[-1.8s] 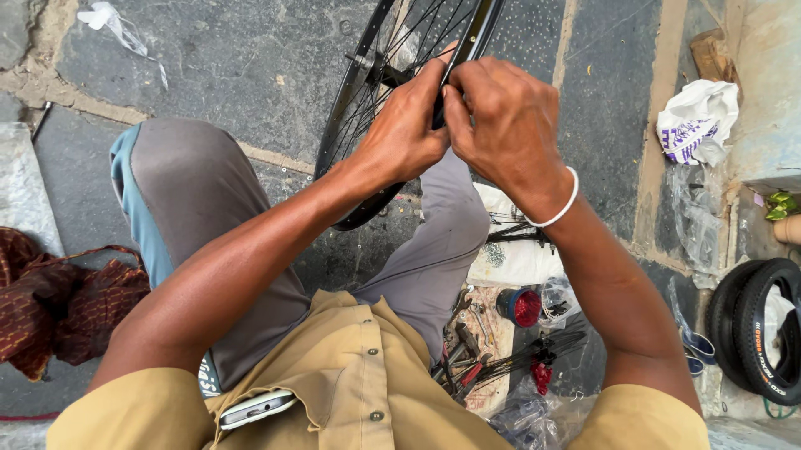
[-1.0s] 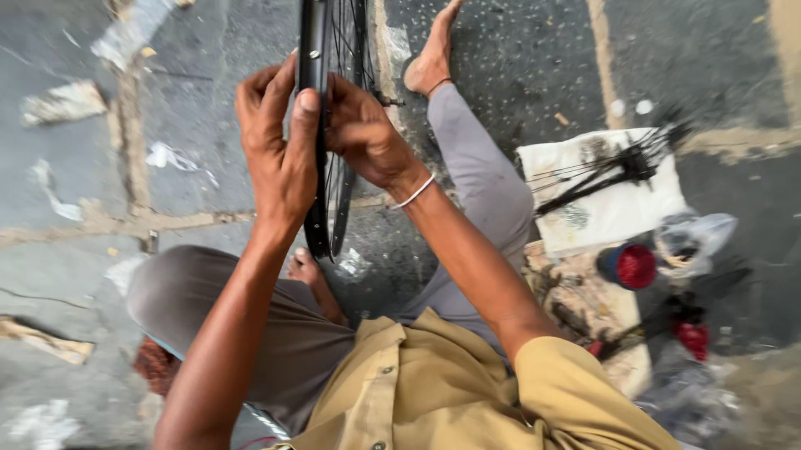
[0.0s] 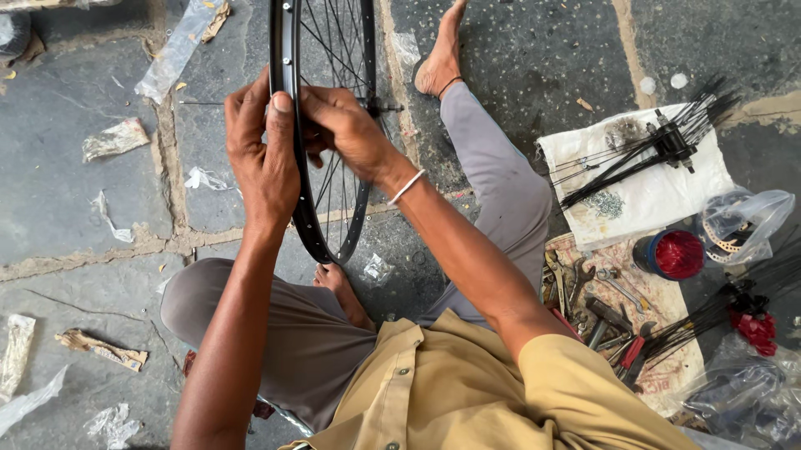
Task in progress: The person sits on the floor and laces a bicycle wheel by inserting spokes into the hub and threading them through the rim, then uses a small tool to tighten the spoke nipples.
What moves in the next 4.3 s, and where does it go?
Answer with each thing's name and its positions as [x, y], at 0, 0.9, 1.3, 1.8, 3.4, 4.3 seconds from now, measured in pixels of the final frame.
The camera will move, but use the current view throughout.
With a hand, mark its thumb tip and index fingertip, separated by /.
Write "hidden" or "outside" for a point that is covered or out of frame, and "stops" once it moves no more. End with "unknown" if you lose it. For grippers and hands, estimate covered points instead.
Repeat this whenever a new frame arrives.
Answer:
black spoked bicycle wheel: [323, 106] [315, 110] [304, 89] [316, 98] [291, 124] [288, 152]
left hand: [281, 103]/[274, 72] [275, 99]/[264, 67] [272, 114]/[282, 143] [329, 110]/[302, 90] [347, 156]/[307, 123] [373, 162]/[310, 99]
right hand: [304, 95]/[291, 118] [299, 85]/[291, 118] [344, 113]/[329, 93] [310, 89]/[309, 72] [571, 147]/[574, 155] [304, 138]/[283, 107]

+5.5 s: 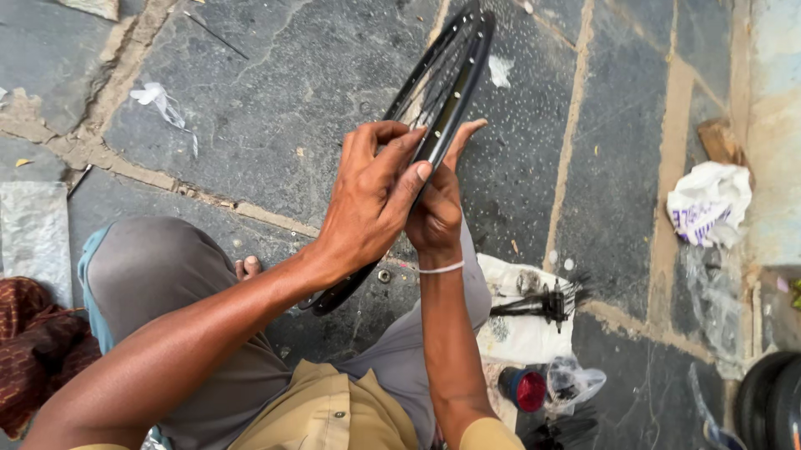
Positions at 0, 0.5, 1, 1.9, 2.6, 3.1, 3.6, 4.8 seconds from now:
black spoked bicycle wheel: [407, 156] [411, 158] [399, 172] [432, 153] [377, 135] [375, 137] [406, 147] [381, 158]
left hand: [422, 169]/[418, 131] [427, 172]/[422, 133] [423, 152]/[407, 121] [428, 192]/[415, 142] [419, 198]/[405, 144] [411, 190]/[397, 137] [409, 187]/[395, 136] [351, 206]/[345, 173]
right hand: [425, 173]/[450, 115] [432, 161]/[453, 128] [433, 181]/[431, 149] [405, 202]/[390, 189] [372, 168]/[370, 177] [376, 188]/[377, 192] [376, 197]/[405, 172] [469, 343]/[472, 342]

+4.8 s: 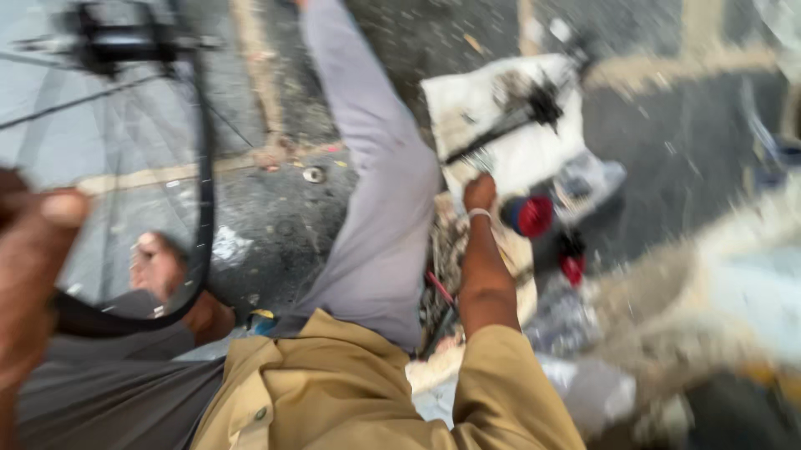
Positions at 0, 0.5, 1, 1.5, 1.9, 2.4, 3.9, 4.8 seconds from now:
black spoked bicycle wheel: [106, 63] outside outside outside outside outside [67, 160] [76, 155]
left hand: [109, 189]/[59, 131] [153, 170]/[48, 99] [172, 173]/[29, 77] [170, 172]/[52, 91] [168, 170]/[83, 116] [109, 187]/outside outside outside
right hand: [478, 194]/[482, 191] [450, 74]/[449, 76] [37, 129]/[47, 108] [7, 160]/[8, 139] [5, 164]/outside [35, 123]/[56, 97] [111, 84]/[111, 109] [130, 70]/[122, 88]

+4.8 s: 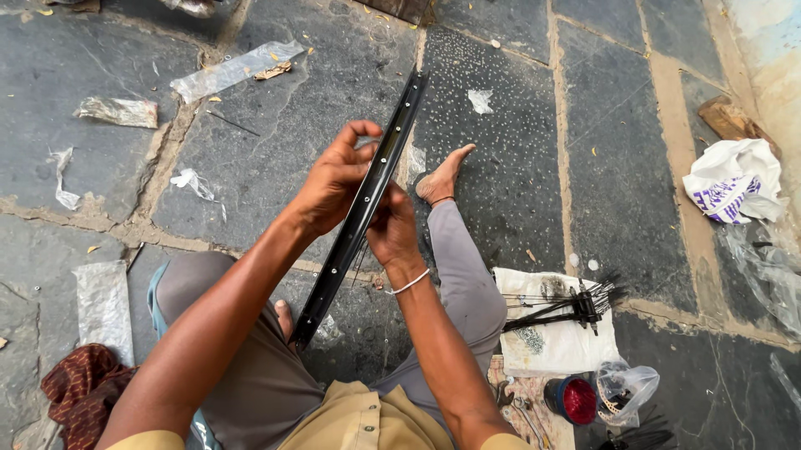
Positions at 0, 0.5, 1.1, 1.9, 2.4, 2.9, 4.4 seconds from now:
black spoked bicycle wheel: [363, 206] [376, 184] [370, 164] [368, 166] [370, 174] [338, 175] [366, 169]
left hand: [370, 165]/[371, 138] [380, 248]/[354, 192] [386, 210]/[360, 175] [398, 209]/[368, 160] [405, 211]/[382, 185] [393, 215]/[374, 155] [367, 175]/[364, 144]
right hand: [395, 185]/[381, 193] [377, 211]/[378, 204] [537, 259]/[537, 258] [524, 330]/[526, 334] [470, 171]/[466, 165] [378, 178]/[375, 147] [371, 182]/[354, 168]

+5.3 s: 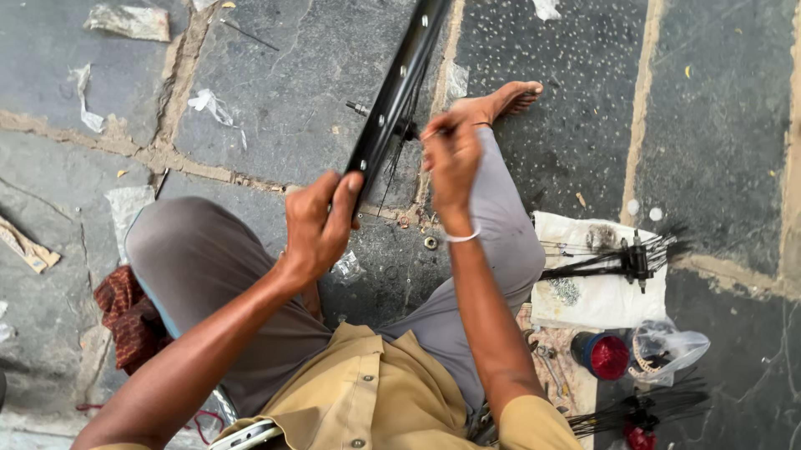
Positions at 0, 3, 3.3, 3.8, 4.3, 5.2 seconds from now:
black spoked bicycle wheel: [390, 115] hidden [410, 146] [345, 144] [334, 148] [384, 144]
right hand: [430, 130]/[435, 120] [543, 292]/[554, 292] [596, 180]/[593, 177] [380, 144]/[378, 112] [376, 148]/[363, 122] [367, 155]/[354, 139]

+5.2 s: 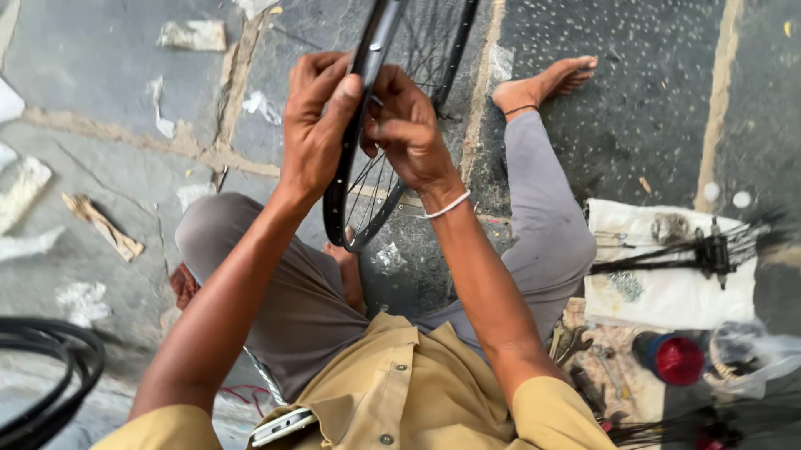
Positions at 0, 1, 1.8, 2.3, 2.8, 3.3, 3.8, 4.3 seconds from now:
black spoked bicycle wheel: [394, 94] [387, 91] [395, 95] [414, 143] [389, 133] [357, 121] [354, 123] [333, 132]
left hand: [352, 87]/[361, 59] [364, 139]/[331, 117] [429, 132]/[400, 89] [390, 200]/[373, 171] unknown
right hand: [376, 107]/[362, 90] [407, 97]/[406, 84] [495, 147]/[494, 138] [591, 306]/[598, 302] [589, 300]/[596, 298] [608, 230]/[605, 235] [376, 144]/[365, 97] [371, 145]/[353, 102]

